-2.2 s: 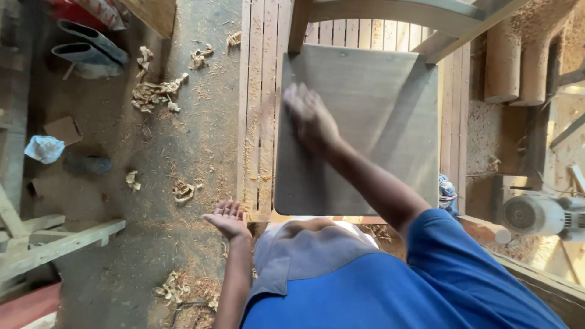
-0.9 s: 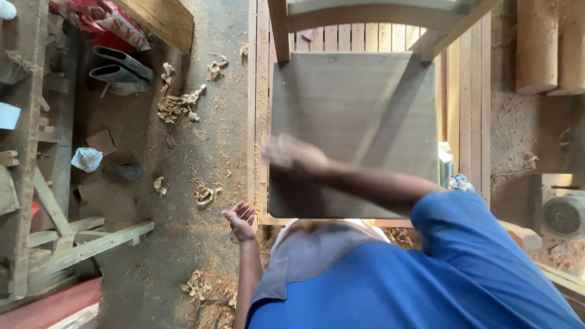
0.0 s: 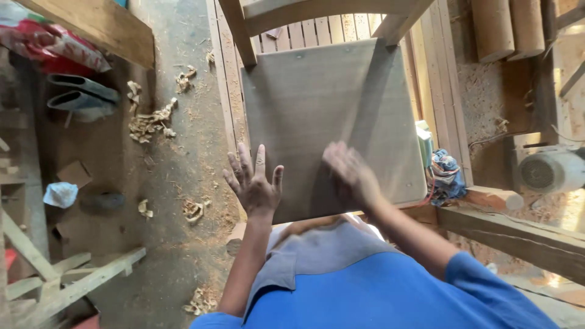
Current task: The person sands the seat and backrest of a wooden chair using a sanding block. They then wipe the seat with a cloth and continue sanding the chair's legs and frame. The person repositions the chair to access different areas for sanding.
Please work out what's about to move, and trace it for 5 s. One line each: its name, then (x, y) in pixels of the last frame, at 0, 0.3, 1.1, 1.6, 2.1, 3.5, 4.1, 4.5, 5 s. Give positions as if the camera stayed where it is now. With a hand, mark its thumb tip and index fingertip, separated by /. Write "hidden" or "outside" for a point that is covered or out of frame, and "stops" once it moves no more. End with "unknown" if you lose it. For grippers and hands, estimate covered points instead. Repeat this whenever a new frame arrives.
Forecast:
wooden chair: (327, 108) (330, 109) (319, 106) (314, 109) (320, 120) (340, 98) (324, 102) (317, 103) (318, 109)
left hand: (285, 164)/(263, 145) (280, 167)/(261, 153) (256, 218)/(228, 192) (241, 221)/(221, 193) (211, 202)/(232, 175) (281, 146)/(251, 147) (275, 142)/(250, 144) (273, 143)/(247, 143) (271, 149)/(246, 147)
right hand: (337, 167)/(330, 149) (282, 132)/(273, 114) (268, 205)/(256, 182) (266, 128)/(247, 116) (264, 236)/(249, 222) (430, 26)/outside outside (345, 23)/outside (296, 28)/(284, 9)

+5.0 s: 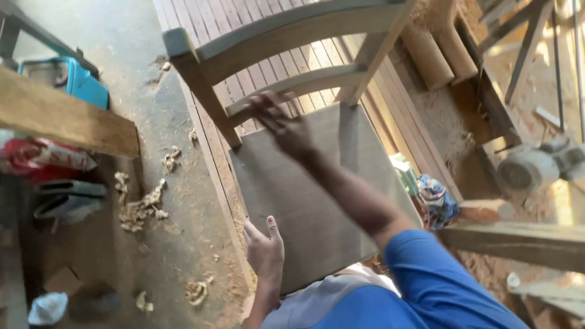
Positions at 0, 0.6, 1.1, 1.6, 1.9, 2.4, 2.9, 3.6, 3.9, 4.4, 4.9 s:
wooden chair: (306, 169) (314, 161) (312, 170) (315, 166) (310, 171) (315, 160) (313, 166) (314, 163) (318, 159) (318, 152) (324, 150)
left hand: (271, 216)/(246, 218) (271, 212)/(252, 217) (269, 212)/(251, 218) (271, 211)/(253, 218) (271, 212)/(249, 218) (274, 212)/(252, 217) (272, 213)/(253, 220) (274, 214)/(262, 223) (271, 214)/(265, 222) (272, 213)/(258, 217) (273, 209)/(260, 216)
right hand: (273, 112)/(260, 101) (275, 102)/(262, 105) (245, 53)/(223, 45) (279, 57)/(269, 30) (315, 63)/(310, 43) (318, 34)/(327, 18) (269, 38)/(254, 15) outside (258, 30)/(257, 27) outside (177, 61)/(156, 55)

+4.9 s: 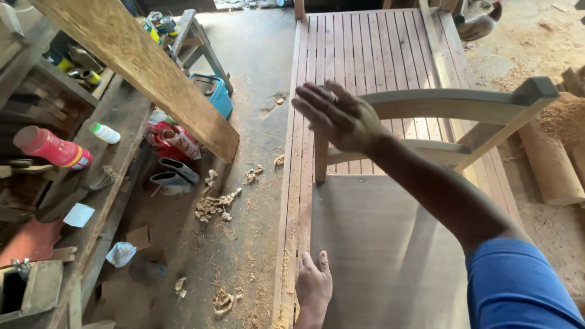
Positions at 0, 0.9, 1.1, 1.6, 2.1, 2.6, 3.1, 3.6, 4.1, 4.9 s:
wooden chair: (393, 218) (387, 214) (386, 216) (378, 215) (334, 213) (325, 216) (367, 221) (376, 225) (382, 232) (371, 232)
left hand: (323, 253)/(308, 254) (301, 256)/(311, 270) (307, 264)/(315, 275) (309, 271)/(318, 273) (281, 238)/(295, 237) (305, 235)/(309, 248) (361, 245)/(343, 258) (373, 262)/(362, 274) (298, 260)/(290, 266) (335, 298)/(318, 309)
right hand: (304, 106)/(296, 100) (356, 195)/(345, 185) (356, 173)/(354, 164) (316, 119)/(331, 127) (405, 99)/(421, 84) (414, 137)/(417, 125) (451, 180)/(454, 169) (444, 188)/(438, 195) (395, 277)/(397, 265) (394, 274)/(390, 263)

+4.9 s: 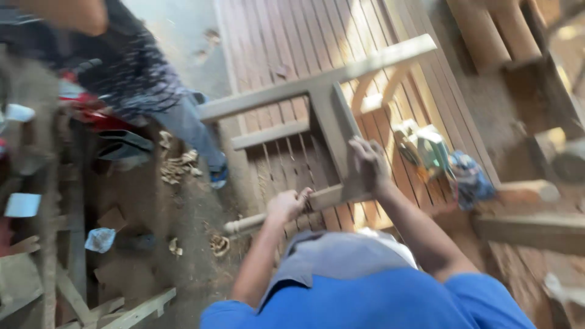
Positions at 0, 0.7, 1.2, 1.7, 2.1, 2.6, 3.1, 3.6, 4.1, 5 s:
wooden chair: (327, 123) (336, 121) (332, 119) (334, 122) (333, 122) (340, 128) (339, 128) (334, 130) (327, 142) (331, 135)
left hand: (309, 190)/(298, 207) (308, 185)/(299, 196) (305, 179)/(298, 193) (280, 193)/(272, 191) (275, 189)/(271, 192) (280, 193)/(275, 197) (281, 191)/(275, 198) (270, 186)/(272, 196) stops
right hand: (356, 154)/(350, 145) (352, 169)/(358, 156) (329, 126)/(332, 107) (342, 156)/(346, 132) (329, 107)/(328, 89) (385, 182)/(379, 170) (346, 106)/(348, 113) (365, 90)/(362, 82) (383, 77)/(368, 69) (375, 70)/(373, 67)

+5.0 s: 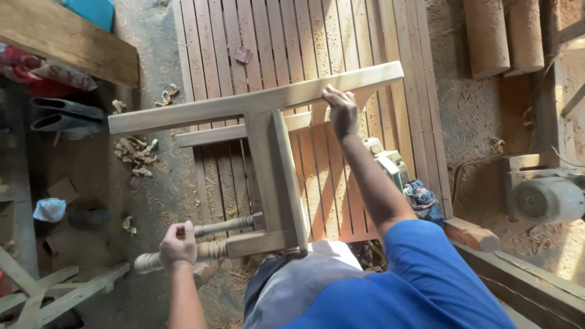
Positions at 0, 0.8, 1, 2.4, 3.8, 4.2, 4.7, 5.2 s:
wooden chair: (270, 160) (269, 168) (265, 168) (263, 157) (267, 172) (260, 168) (262, 172) (257, 171)
small piece of sandpaper: hidden (277, 224) (282, 238) hidden (272, 235) (230, 251) (220, 246) (218, 248)
left hand: (188, 223)/(188, 228) (185, 229)/(186, 233) (185, 229)/(186, 234) (177, 236)/(181, 240) (174, 237)/(178, 242) (125, 248)/(129, 251) (124, 245)/(136, 250) (124, 245)/(137, 249)
right hand: (323, 98)/(320, 94) (274, 244)/(272, 231) (274, 257)/(276, 239) (248, 196)/(256, 172) (272, 270)/(267, 248) (241, 274)/(228, 262) (219, 244)/(215, 239) (213, 243)/(213, 233)

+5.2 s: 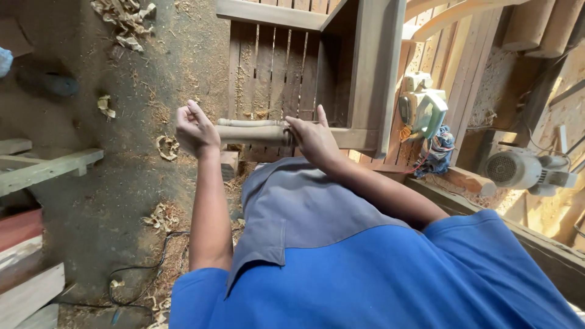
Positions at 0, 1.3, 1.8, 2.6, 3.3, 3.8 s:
wooden chair: (373, 53) (372, 58) (357, 54) (355, 61) (379, 60) (381, 60)
small piece of sandpaper: (291, 133) (268, 126) (248, 130) hidden hidden hidden
left hand: (188, 101)/(197, 112) (198, 102)/(202, 101) (163, 106)/(180, 95) (239, 120)/(237, 112) (280, 124)/(266, 126) (277, 119)/(261, 124)
right hand: (288, 126)/(286, 116) (272, 139)/(262, 135) (259, 143)/(244, 140) (260, 159)/(243, 150) (366, 116)/(357, 107) (367, 115)/(364, 109)

